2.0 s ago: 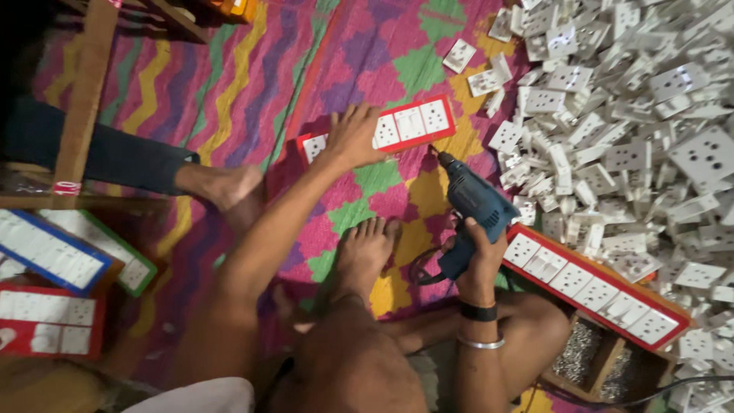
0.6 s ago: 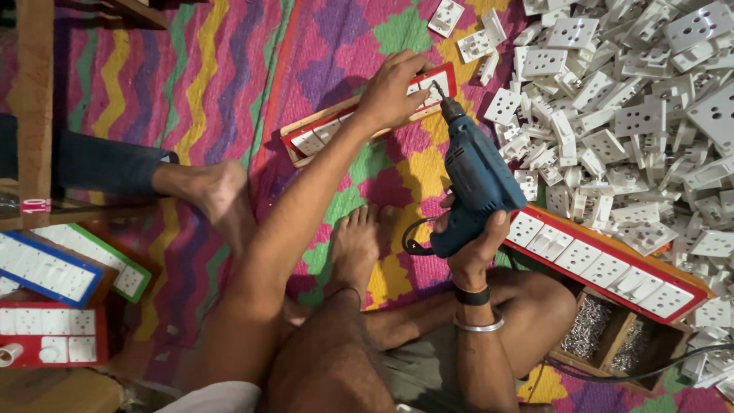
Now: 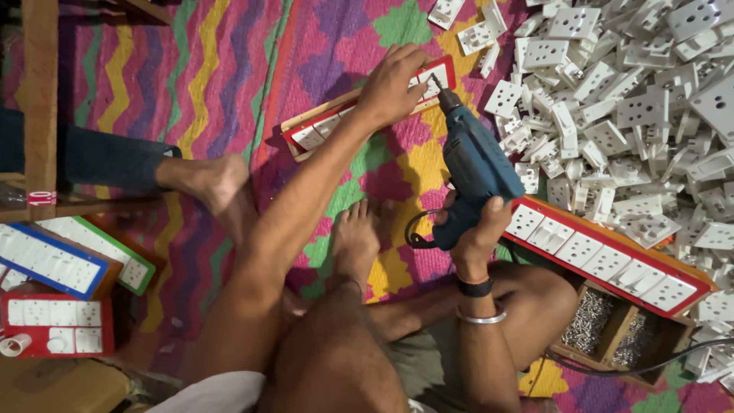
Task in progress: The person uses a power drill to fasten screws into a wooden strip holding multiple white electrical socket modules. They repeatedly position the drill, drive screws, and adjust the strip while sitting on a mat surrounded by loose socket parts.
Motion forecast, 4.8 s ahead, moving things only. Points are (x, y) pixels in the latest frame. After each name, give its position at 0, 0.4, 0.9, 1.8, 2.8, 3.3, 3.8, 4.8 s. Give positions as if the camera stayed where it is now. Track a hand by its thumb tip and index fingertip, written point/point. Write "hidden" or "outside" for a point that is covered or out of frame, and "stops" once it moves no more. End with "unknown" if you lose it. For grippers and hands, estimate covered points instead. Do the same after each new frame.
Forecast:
blue power drill: (477, 169) (464, 176) (460, 170) (446, 172) (428, 175) (426, 175) (402, 186) (387, 194)
left hand: (425, 86)/(427, 63) (415, 92)/(415, 65) (411, 93)/(411, 68) (401, 96)/(400, 71) (376, 102)/(374, 79) (373, 100)/(372, 79) (351, 116)/(347, 96) (336, 127)/(334, 107)
right hand: (502, 196)/(476, 173) (485, 213)/(468, 181) (478, 203)/(466, 175) (462, 205)/(460, 170) (450, 209)/(438, 179) (446, 204)/(436, 177) (421, 224)/(427, 179) (408, 230)/(412, 187)

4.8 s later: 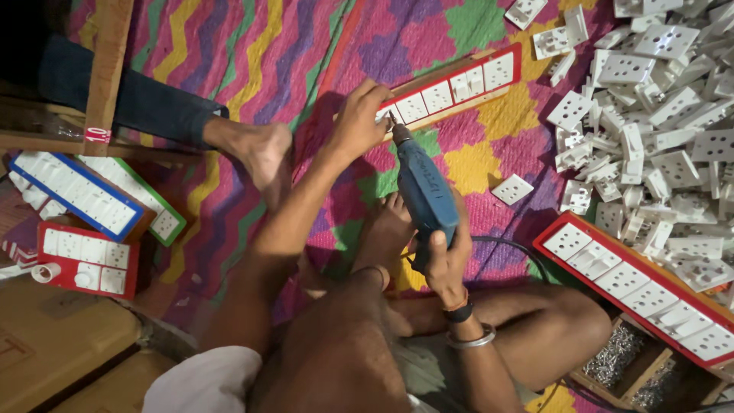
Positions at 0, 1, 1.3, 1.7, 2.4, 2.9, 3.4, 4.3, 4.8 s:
blue power drill: (425, 193) (413, 196) (410, 196) (409, 194) (396, 204) (392, 207) (542, 208) (545, 207) (548, 200)
red-rimmed wooden socket board: (429, 98) (428, 100) (427, 97) (429, 97) (428, 103) (423, 111) (433, 110) (417, 117) (421, 113)
left hand: (388, 118)/(390, 98) (375, 125)/(375, 104) (377, 127)/(375, 104) (375, 124)/(377, 104) (355, 133)/(357, 115) (355, 134)/(357, 123) (495, 78)/(493, 44) (363, 132)/(353, 110) (483, 87)/(489, 62)
right hand: (440, 233)/(452, 191) (426, 234)/(439, 189) (423, 233)/(437, 188) (415, 231)/(437, 188) (405, 243)/(424, 197) (400, 242)/(421, 199) (562, 232)/(544, 208) (548, 222)/(550, 203) (572, 234)/(537, 202)

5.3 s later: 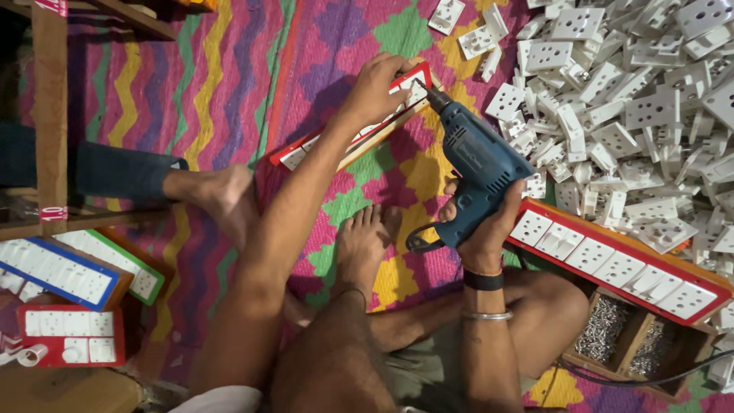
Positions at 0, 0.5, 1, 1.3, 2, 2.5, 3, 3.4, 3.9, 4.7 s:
blue power drill: (482, 164) (476, 164) (474, 160) (466, 172) (459, 170) (449, 179) (449, 173) (431, 185) stops
left hand: (407, 92)/(408, 72) (405, 94)/(405, 73) (404, 100)/(405, 70) (396, 107)/(391, 80) (389, 120)/(392, 86) (380, 114)/(377, 92) (379, 113)/(378, 92) (362, 119)/(360, 97) stops
right hand: (525, 182)/(462, 168) (521, 180)/(463, 165) (517, 178)/(459, 165) (512, 192)/(452, 179) (502, 188)/(446, 177) (492, 196)/(436, 184) (488, 191)/(437, 182) (470, 205)/(426, 188) (466, 203)/(421, 188) (461, 201)/(426, 188)

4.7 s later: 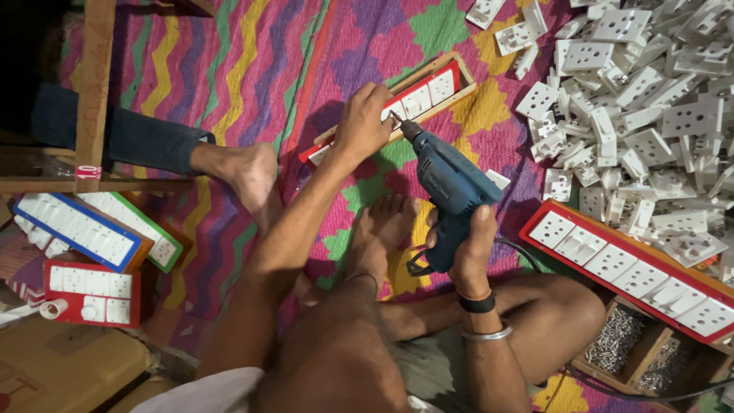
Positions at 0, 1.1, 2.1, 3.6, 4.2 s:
blue power drill: (454, 186) (423, 200) (413, 205) (397, 212) (398, 210)
left hand: (388, 117)/(387, 98) (366, 134)/(364, 117) (354, 145)/(350, 126) (342, 154)/(337, 134) (343, 154)/(336, 134)
right hand: (486, 206)/(452, 191) (448, 221)/(434, 197) (438, 235)/(428, 199) (418, 242)/(420, 198) (422, 241)/(416, 200)

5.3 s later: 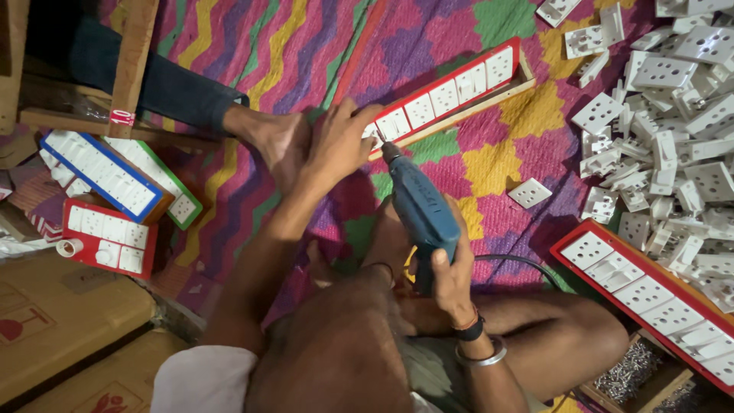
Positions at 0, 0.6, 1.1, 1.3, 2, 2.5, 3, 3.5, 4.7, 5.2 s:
blue power drill: (424, 210) (415, 211) (415, 207) (470, 204) (594, 209) (597, 180) (591, 163) (581, 155) (642, 162) (634, 164)
red-rimmed wooden socket board: (437, 102) (437, 105) (435, 107) (442, 97) (466, 105) (467, 93) (445, 79) hidden hidden hidden
red-rimmed wooden socket board: (658, 306) (658, 306) (658, 306) (658, 306) (658, 306) (658, 306) (658, 306) (658, 306) (658, 306) outside
left hand: (371, 138)/(377, 109) (364, 138)/(363, 121) (366, 137)/(366, 125) (368, 127)/(367, 115) (427, 158)/(416, 101) (435, 148)/(424, 81) (422, 127)/(400, 63) (425, 199)/(426, 149) (526, 227)/(541, 196) (687, 315)/outside
right hand: (438, 250)/(448, 199) (434, 249)/(437, 200) (432, 247)/(439, 199) (501, 252)/(479, 206) (637, 248)/(567, 212) (613, 213)/(571, 183) (566, 184)/(574, 176) (555, 183)/(565, 173) (602, 193)/(602, 191) (605, 183)/(588, 177)

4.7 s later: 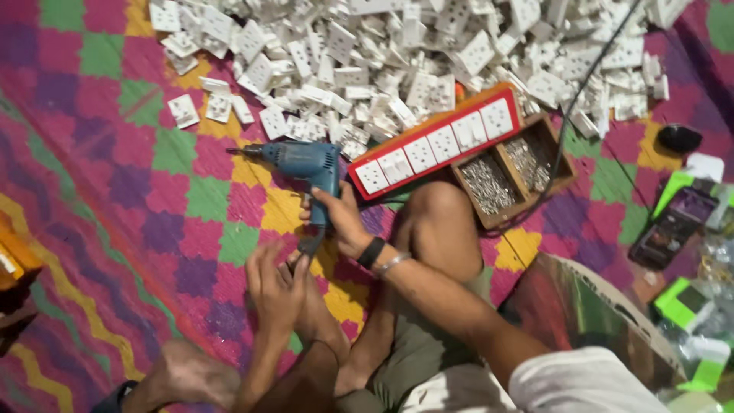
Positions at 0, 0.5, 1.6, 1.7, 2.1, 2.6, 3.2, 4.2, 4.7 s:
blue power drill: (304, 164) (310, 165) (295, 157) (309, 155) (288, 191) (273, 220) (278, 216) (274, 241) (272, 241)
red-rimmed wooden socket board: (436, 142) (432, 141) (195, 252) (192, 258) (189, 250) (202, 259) (206, 261) (205, 266) (203, 269)
left hand: (308, 258)/(284, 242) (409, 175)/(408, 121) (224, 260)/(174, 248) (217, 256)/(165, 249) (218, 240)/(161, 240) (214, 211)/(193, 197) (217, 218)/(199, 202) (215, 234)/(197, 226) (214, 236)/(196, 229)
right hand: (315, 193)/(322, 188) (316, 186)/(312, 193) (309, 192)/(311, 177) (315, 199)/(315, 171) (309, 236)/(303, 188) (296, 260)/(286, 216) (301, 252)/(289, 216) (299, 278)/(288, 238) (298, 276)/(284, 235)

